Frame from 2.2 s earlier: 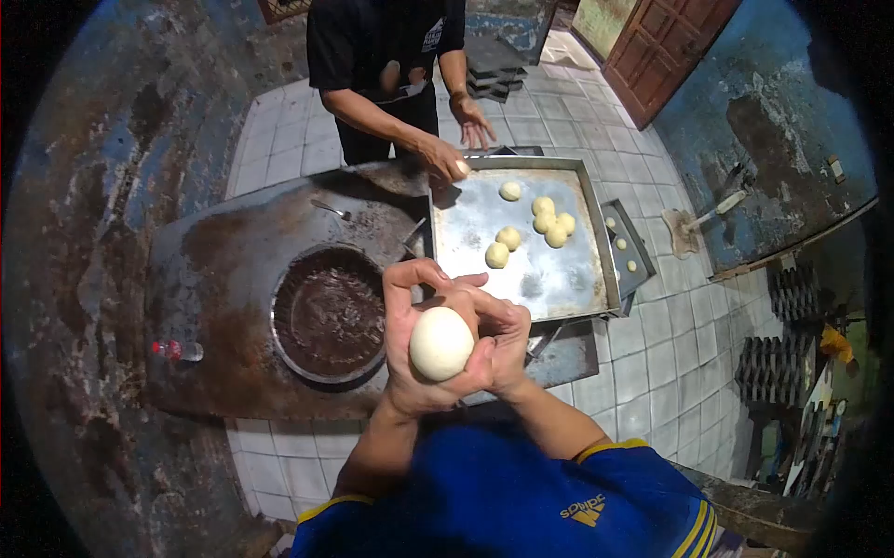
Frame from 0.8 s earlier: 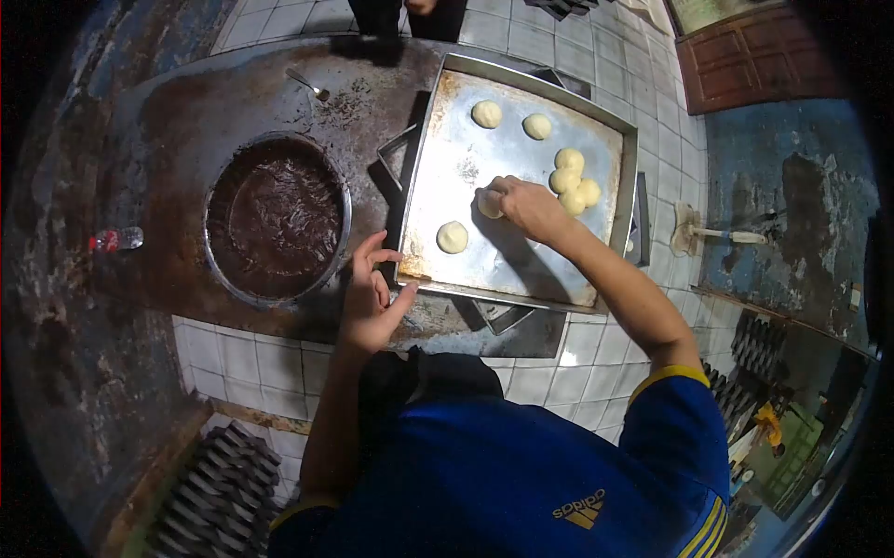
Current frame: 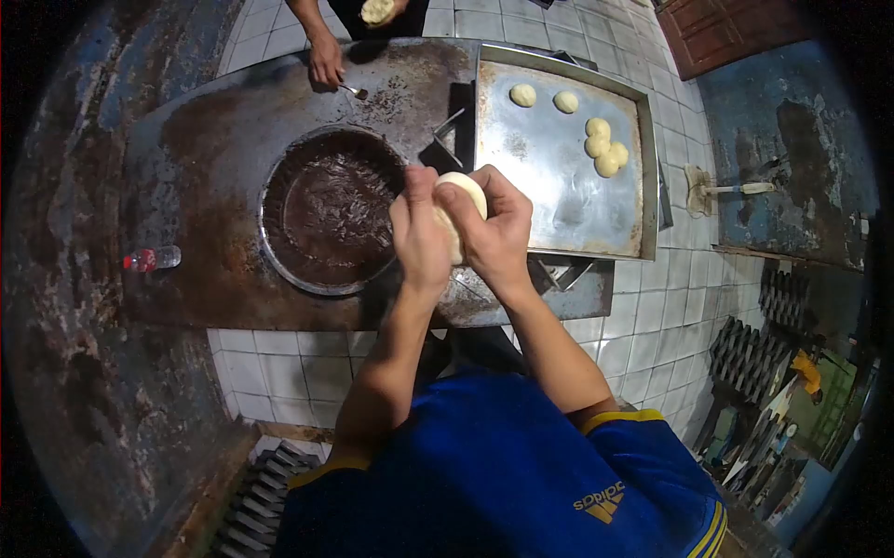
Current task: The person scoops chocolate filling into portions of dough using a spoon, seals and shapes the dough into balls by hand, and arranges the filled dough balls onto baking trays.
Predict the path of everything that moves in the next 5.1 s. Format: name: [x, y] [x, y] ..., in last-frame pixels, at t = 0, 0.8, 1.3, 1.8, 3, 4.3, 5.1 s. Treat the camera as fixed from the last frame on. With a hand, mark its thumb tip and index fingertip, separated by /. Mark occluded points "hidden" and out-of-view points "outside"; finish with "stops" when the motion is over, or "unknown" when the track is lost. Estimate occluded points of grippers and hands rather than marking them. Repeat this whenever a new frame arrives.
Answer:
pale dough ball: [458, 209] [348, 286] [295, 296] [237, 317] [226, 326] [429, 295] [527, 296]
small metal spoon: [468, 289] [452, 280] [449, 278] [313, 180] [284, 254] hidden [579, 343]
left hand: [413, 168]/[448, 191] [343, 268]/[361, 241] [302, 303]/[299, 281] [245, 317]/[230, 301] [237, 325]/[229, 315] [455, 307]/[451, 289] [552, 316]/[546, 278]
right hand: [442, 194]/[450, 195] [292, 244]/[298, 243] [462, 295]/[459, 285] [318, 197]/[311, 184] [296, 262]/[286, 259] [484, 342]/[486, 278] [591, 334]/[586, 272]

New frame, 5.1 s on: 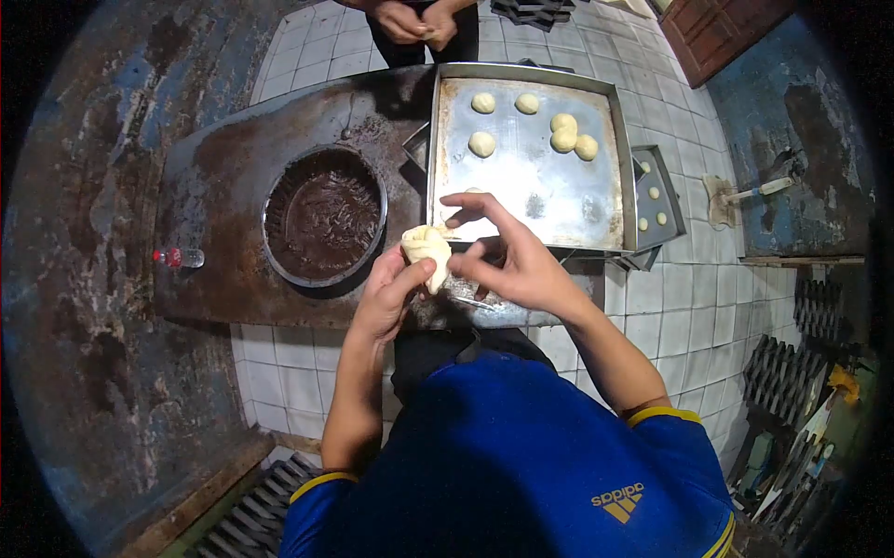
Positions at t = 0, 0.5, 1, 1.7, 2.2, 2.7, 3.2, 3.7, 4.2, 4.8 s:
pale dough ball: [426, 255] [442, 247] [440, 223] [482, 217] [536, 207] stops
pale dough ball: [585, 146] [585, 146] [585, 146] [585, 146] [585, 146] [585, 146] [585, 146] [544, 183] [437, 181] [341, 198]
left hand: [431, 263]/[443, 236] [427, 248]/[444, 227] [426, 205]/[436, 193] [559, 215]/[529, 154] [561, 204]/[543, 159] [518, 220]/[501, 178] [500, 214]/[492, 197] [498, 165]/[508, 169] [360, 132]/[408, 154] [268, 163]/[292, 171]
right hand: [453, 269]/[448, 211] [469, 247]/[455, 224] [452, 242]/[445, 204] [521, 218]/[507, 182] [538, 204]/[539, 167] [533, 210]/[527, 183] [581, 141]/[581, 121] [547, 176]/[544, 163] [405, 144]/[413, 149] [290, 144]/[299, 167]

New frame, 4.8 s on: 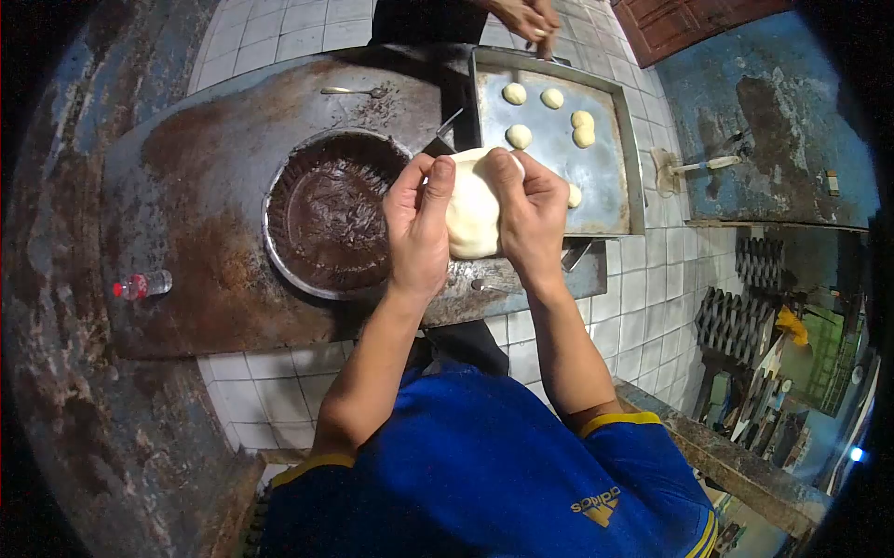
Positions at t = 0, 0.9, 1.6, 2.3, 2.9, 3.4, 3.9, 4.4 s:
pale dough ball: [472, 205] [248, 299] [244, 319] [250, 316] [253, 321] [259, 307] [279, 292] [320, 287]
small metal spoon: [492, 287] [484, 290] [383, 236] [376, 271] [348, 264] [316, 279] [282, 287] [348, 285]
left hand: [432, 161]/[462, 176] [262, 306]/[243, 291] [251, 322]/[232, 306] [263, 314]/[241, 300] [270, 314]/[243, 302] [272, 304]/[250, 289] [289, 303]/[268, 278] [335, 293]/[327, 278]
right hand: [503, 147]/[473, 171] [491, 296]/[491, 283] [385, 242]/[388, 239] [381, 256]/[375, 252] [365, 268]/[352, 262] [324, 282]/[319, 283] [321, 308]/[290, 287] [389, 311]/[372, 292]

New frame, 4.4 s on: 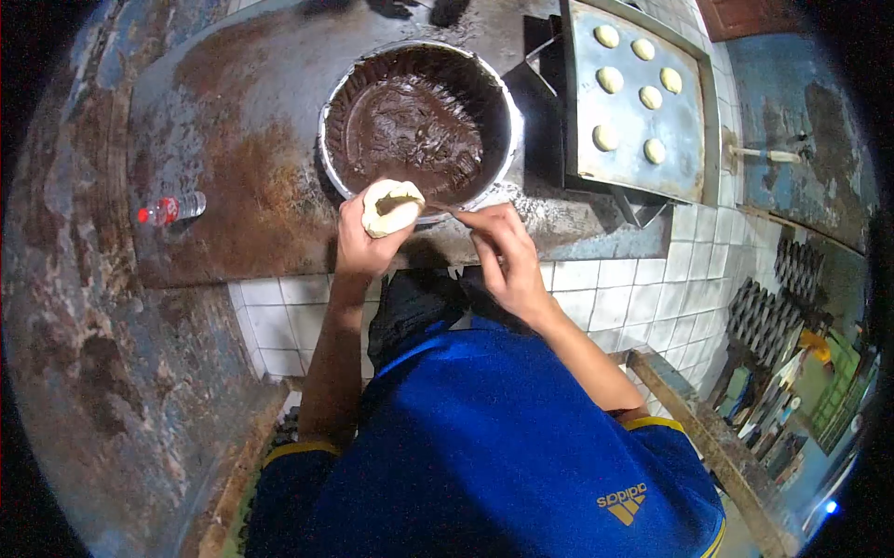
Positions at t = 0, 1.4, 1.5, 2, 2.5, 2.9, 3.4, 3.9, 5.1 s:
pale dough ball: [391, 206] [419, 178] [419, 172] [499, 151] [696, 158] [737, 183] [735, 175] hidden [711, 170]
small metal spoon: [430, 206] [448, 231] stops
left hand: [416, 214]/[407, 196] [380, 183]/[415, 155] [412, 180]/[428, 151] [510, 136]/[497, 107] [755, 180]/[750, 141] [772, 187]/[769, 147] [736, 178]/[743, 152] [713, 218]/[711, 189] [812, 332]/[815, 316]
right hand: [479, 241]/[464, 217] [431, 203]/[430, 157] [447, 179]/[442, 152] [533, 154]/[524, 123] [699, 161]/[691, 138] [758, 199]/[747, 172] [746, 179]/[745, 164] [689, 164]/[693, 136] [680, 187]/[665, 200]

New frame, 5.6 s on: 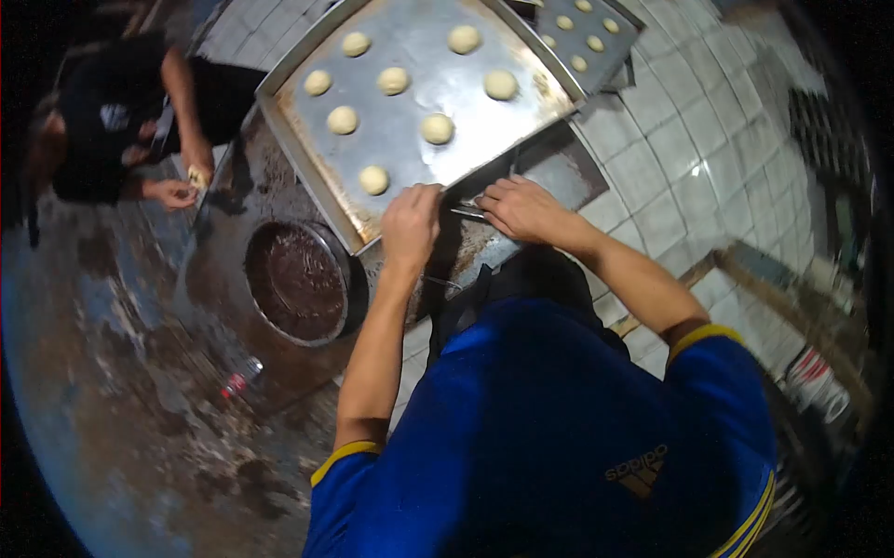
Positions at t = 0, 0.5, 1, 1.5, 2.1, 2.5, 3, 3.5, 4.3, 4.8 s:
pale dough ball: hidden hidden hidden [504, 282] [241, 406] [225, 424] [305, 366] [265, 391] [267, 392] [250, 397]
small metal spoon: [436, 280] [436, 280] [436, 280] hidden hidden hidden [406, 273] [306, 318] [317, 318] [249, 392]
large silver baking tray: [412, 109] [414, 74] [423, 87] [411, 110] [338, 163] [338, 163] [338, 163] [338, 163] hidden hidden
left hand: [438, 200]/[436, 191] [400, 164]/[387, 160] [424, 181]/[413, 175] [453, 214]/[449, 205] [203, 404]/[238, 389] [201, 411]/[208, 403] [318, 380]/[297, 358] [262, 392]/[260, 381] [272, 391]/[264, 381] [256, 396]/[244, 386]
right hand: [494, 208]/[491, 199] [448, 139]/[435, 132] [451, 118]/[443, 98] [505, 293]/[502, 268] [233, 408]/[240, 395] [199, 415]/[210, 407] [383, 292]/[402, 278] [308, 335]/[294, 324] [317, 322]/[313, 319] [259, 404]/[241, 402]

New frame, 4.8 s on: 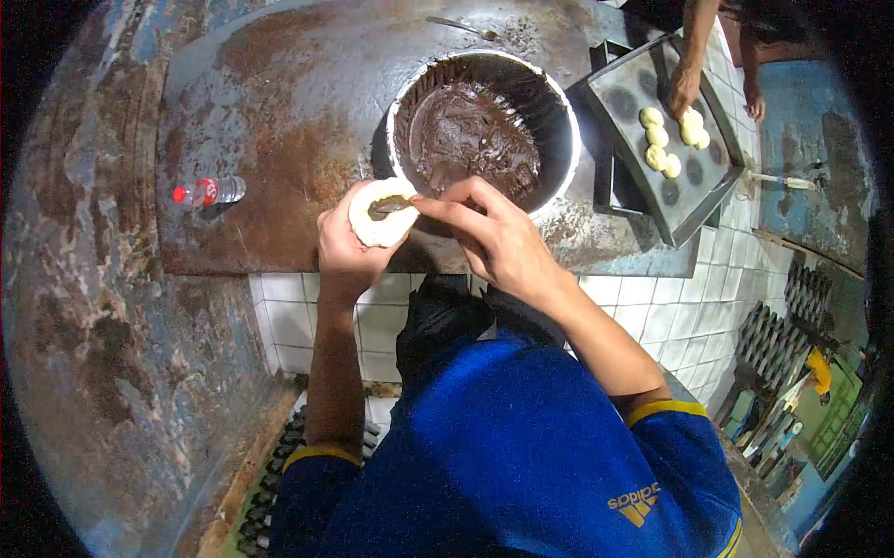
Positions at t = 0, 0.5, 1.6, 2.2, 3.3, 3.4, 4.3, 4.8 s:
pale dough ball: [381, 212] [445, 214] [538, 275] [592, 283] [802, 225] [755, 203] [679, 198] [694, 197]
small metal spoon: [398, 202] [571, 247] hidden hidden hidden [764, 212] hidden hidden
left hand: [409, 220]/[392, 186] [460, 227]/[456, 203] [526, 255]/[533, 231] [575, 261]/[576, 224] [796, 222]/[790, 200] [739, 202]/[752, 176] [645, 219]/[633, 172] [686, 188]/[685, 163]
right hand: [452, 238]/[424, 206] [572, 258]/[571, 253] [521, 307]/[540, 215] [565, 302]/[588, 237] [771, 269]/[771, 250] [767, 242]/[768, 215] [677, 187]/[671, 190] [671, 172]/[675, 162]

